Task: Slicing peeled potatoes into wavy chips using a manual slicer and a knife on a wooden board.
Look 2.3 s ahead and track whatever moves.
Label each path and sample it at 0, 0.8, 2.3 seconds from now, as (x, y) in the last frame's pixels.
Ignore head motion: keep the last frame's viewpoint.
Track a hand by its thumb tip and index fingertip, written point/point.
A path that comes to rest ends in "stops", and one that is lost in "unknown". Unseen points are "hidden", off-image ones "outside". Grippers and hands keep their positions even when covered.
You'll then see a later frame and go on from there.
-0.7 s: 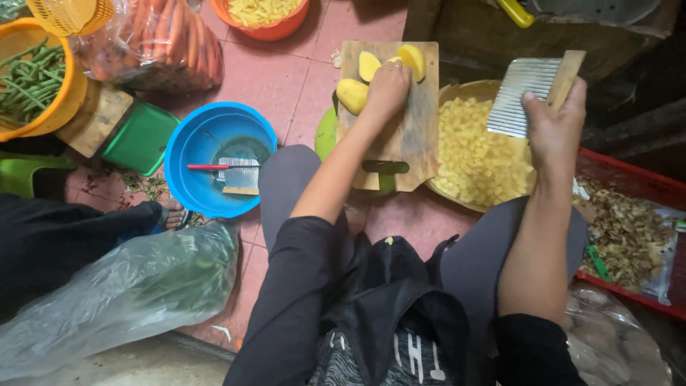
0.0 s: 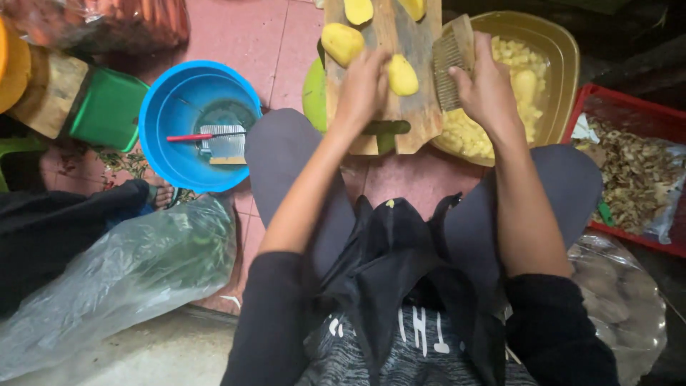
crinkle cutter with wooden handle: (453, 62) (407, 56) (499, 52)
peeled potato piece: (401, 75) (399, 83) (402, 90)
left hand: (385, 67)/(390, 52) (394, 81)/(397, 77) (394, 103)/(399, 61)
right hand: (457, 73)/(467, 35) (418, 68)/(420, 28) (496, 62)/(515, 30)

